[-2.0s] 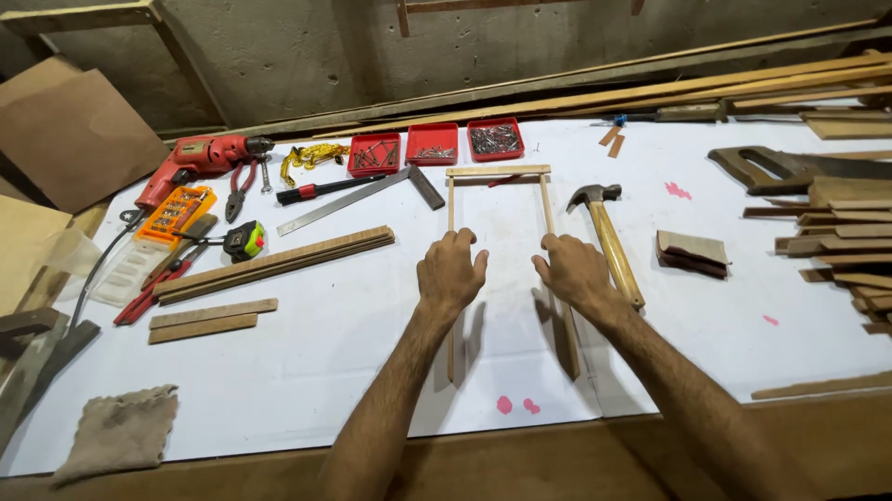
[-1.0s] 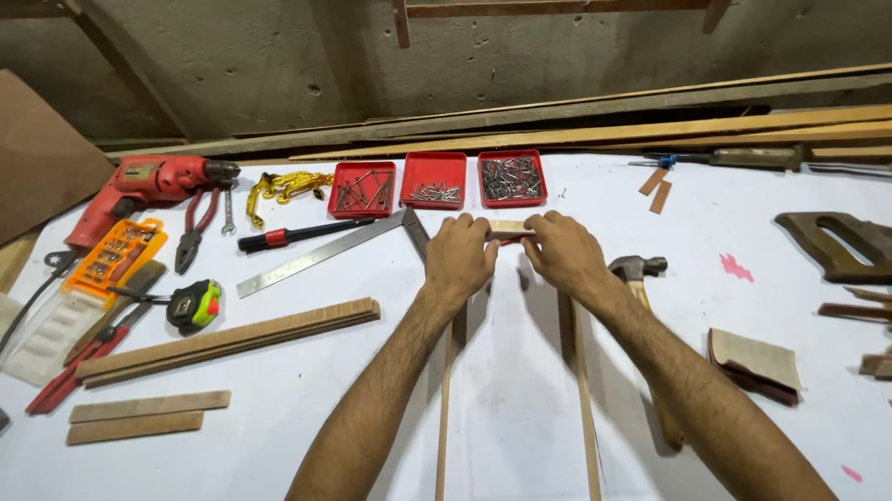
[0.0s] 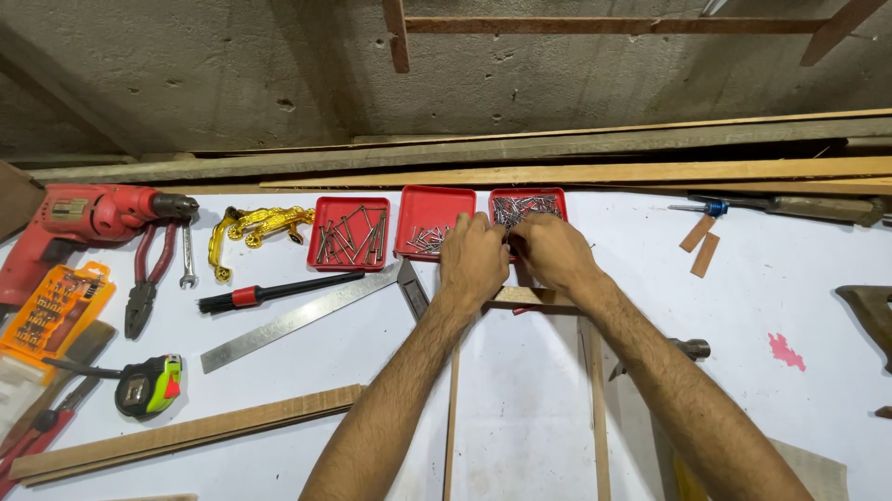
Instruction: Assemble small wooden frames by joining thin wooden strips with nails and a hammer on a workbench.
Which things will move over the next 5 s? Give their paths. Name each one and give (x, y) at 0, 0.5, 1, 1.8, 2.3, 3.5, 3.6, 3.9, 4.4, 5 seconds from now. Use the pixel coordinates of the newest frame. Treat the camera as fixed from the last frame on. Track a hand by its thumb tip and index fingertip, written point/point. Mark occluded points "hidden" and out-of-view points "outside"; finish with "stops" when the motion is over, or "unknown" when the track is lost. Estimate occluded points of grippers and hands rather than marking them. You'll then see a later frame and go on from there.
U-shaped wooden frame: (525, 406) (525, 406) (525, 406) (525, 406) (525, 406) (525, 406) (525, 406) (525, 406) (525, 406) (514, 433)
short pale wooden strip: outside outside outside outside outside (419, 451) (445, 443) (505, 397) (521, 345) (492, 320)
small metal nail: hidden hidden (495, 331) outside outside hidden hidden hidden hidden hidden
left hand: (505, 250)/(497, 241) (516, 248)/(508, 235) (501, 352)/(491, 344) outside outside outside (431, 494)/(427, 488) (504, 433)/(512, 430) (529, 366)/(531, 361) (436, 414)/(439, 400)
right hand: (521, 253)/(516, 241) (521, 230)/(517, 227) (501, 328)/(498, 316) outside outside (479, 497)/(470, 474) (509, 488)/(500, 463) (580, 428)/(574, 403) (594, 369)/(594, 344) (567, 346)/(567, 323)

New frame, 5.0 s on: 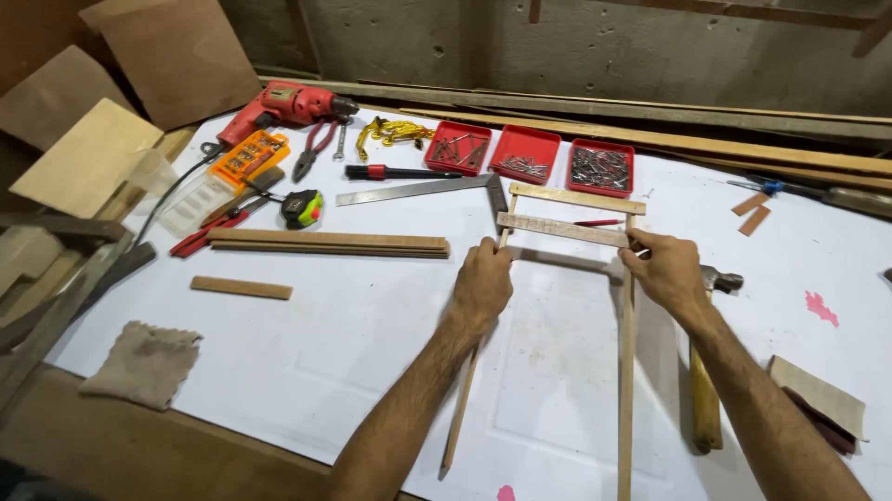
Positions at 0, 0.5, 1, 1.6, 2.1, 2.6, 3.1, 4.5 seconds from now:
U-shaped wooden frame: (557, 317) (399, 319) (355, 330) (356, 328) (359, 330) (362, 331) (364, 332) (411, 328)
short pale wooden strip: (563, 231) (387, 231) (346, 243) (356, 259) (357, 254) (357, 257) (358, 256) (399, 253)
small metal nail: hidden hidden (298, 292) hidden hidden hidden hidden (347, 302)
left hand: (502, 264)/(507, 257) (333, 289)/(336, 285) (295, 298)/(295, 293) (273, 274)/(272, 271) (275, 270)/(273, 266) (276, 271)/(274, 270) (277, 271)/(275, 271) (351, 302)/(351, 297)
right hand: (625, 254)/(629, 238) (443, 242)/(444, 220) (390, 245)/(388, 225) (405, 261)/(404, 244) (412, 244)/(414, 229) (412, 244)/(412, 237) (410, 244)/(412, 239) (460, 286)/(457, 236)

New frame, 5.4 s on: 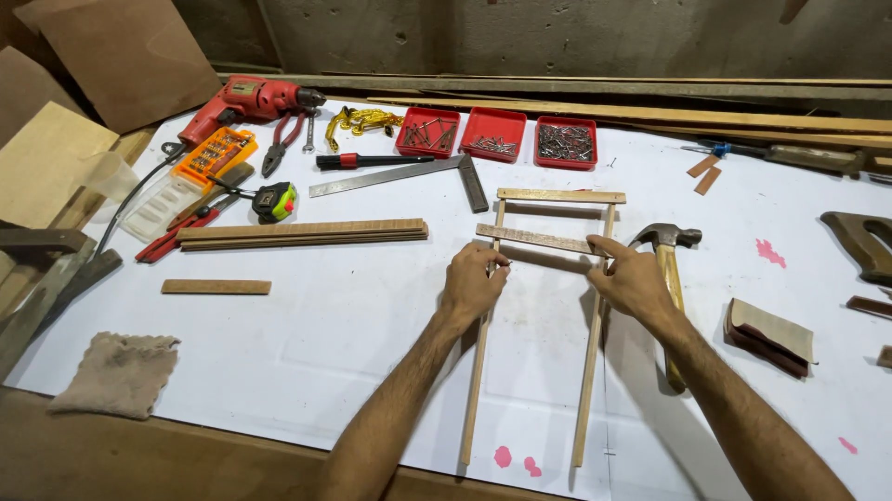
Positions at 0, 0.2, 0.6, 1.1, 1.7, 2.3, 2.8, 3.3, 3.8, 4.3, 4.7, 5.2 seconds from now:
U-shaped wooden frame: (544, 306) (549, 303) (548, 298) (553, 286) stops
short pale wooden strip: (538, 239) (543, 240) (541, 235) (547, 225) (563, 229) (561, 232) (581, 233) (581, 235) (568, 230) stops
claw hammer with wooden handle: (670, 299) (670, 299) (670, 299) (670, 299) (670, 299) (670, 299) (674, 307) (695, 293) (588, 274) (585, 279) stops
small metal nail: (503, 262) (508, 258) (509, 251) hidden hidden hidden hidden hidden (504, 216) stops
left hand: (505, 271)/(503, 267) (511, 266)/(509, 262) (513, 255)/(511, 250) (519, 240)/(516, 237) (511, 223)/(508, 218) (502, 224)/(499, 220) (558, 240)/(556, 234) (554, 230)/(553, 224) (502, 217)/(502, 211) (498, 216)/(500, 213) (500, 218)/(503, 213) (504, 221)/(506, 215)
right hand: (596, 274)/(596, 239) (601, 274)/(600, 240) (603, 271)/(597, 240) (600, 256)/(601, 231) (619, 249)/(617, 234) (616, 245)/(612, 233) (657, 249)/(682, 248) (691, 240)/(697, 251) (559, 231)/(557, 239) (564, 229)/(557, 245) stops

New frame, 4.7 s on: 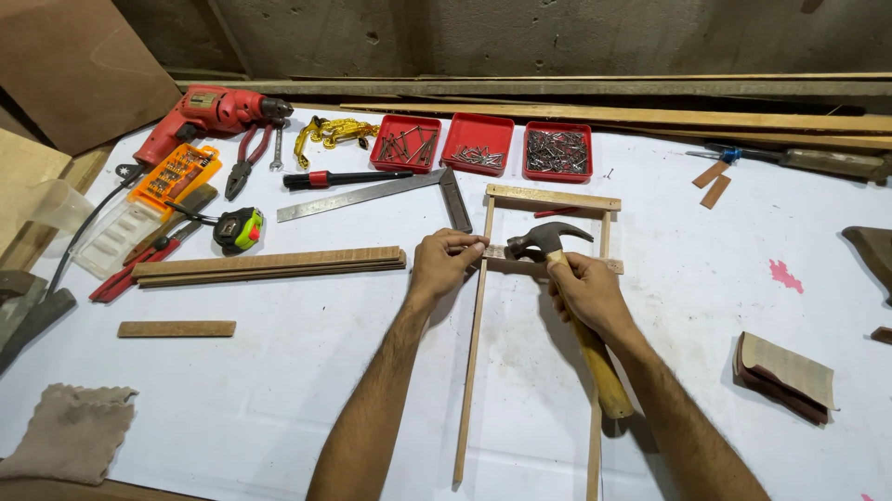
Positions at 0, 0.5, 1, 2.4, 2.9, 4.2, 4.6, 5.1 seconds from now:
claw hammer with wooden handle: (578, 312) (577, 313) (577, 311) (581, 313) (552, 301) (609, 305) (699, 331) (688, 345)
left hand: (481, 248)/(484, 241) (485, 252)/(488, 244) (475, 248)/(477, 242) (484, 248)/(489, 243) (482, 247)/(486, 242) (481, 247)/(470, 208) (547, 296)/(549, 280) (498, 306)/(474, 287)
right hand: (552, 264)/(546, 280) (550, 265)/(543, 281) (549, 264)/(544, 281) (551, 270)/(549, 283) (517, 262)/(518, 261) (577, 267)/(582, 242) (668, 303)/(696, 272) (655, 314)/(673, 289)

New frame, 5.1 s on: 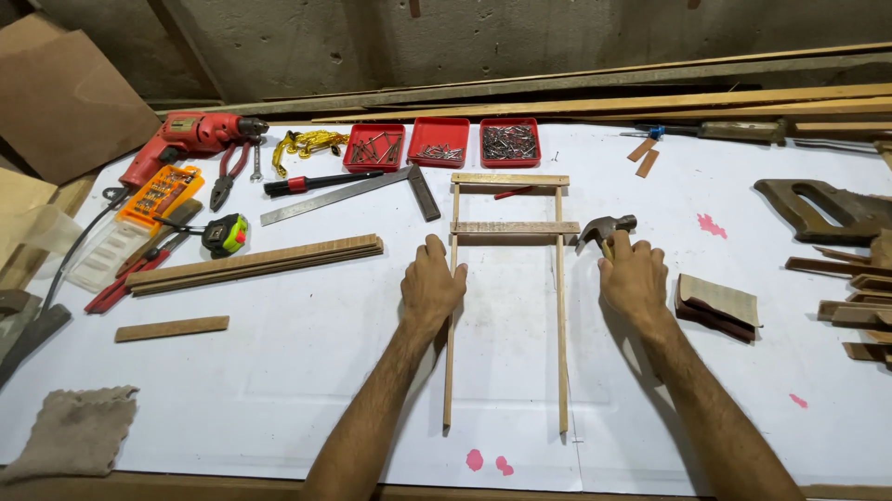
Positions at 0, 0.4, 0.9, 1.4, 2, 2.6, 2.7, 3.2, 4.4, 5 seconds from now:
short pale wooden strip: (516, 228) (512, 226) (540, 224) (596, 215) (703, 236) (723, 231) (729, 233) stops
small metal nail: hidden hidden (519, 171) (567, 158) (680, 184) (698, 181) (708, 181) stops
left hand: (463, 268)/(440, 254) (454, 268)/(440, 267) (460, 260)/(440, 247) (579, 289)/(559, 279) (693, 304)/(681, 274) (711, 302)/(697, 279) (708, 303)/(693, 278) (636, 259)/(619, 241) (483, 217)/(472, 211) (441, 208)/(436, 202)
right hand: (601, 262)/(613, 239) (539, 246)/(543, 222) (549, 260)/(565, 245) (603, 248)/(616, 237) (712, 258)/(733, 260) (746, 265)/(759, 261) (751, 266)/(763, 264) (654, 273)/(667, 257) (502, 202)/(489, 187) (462, 194)/(462, 190)

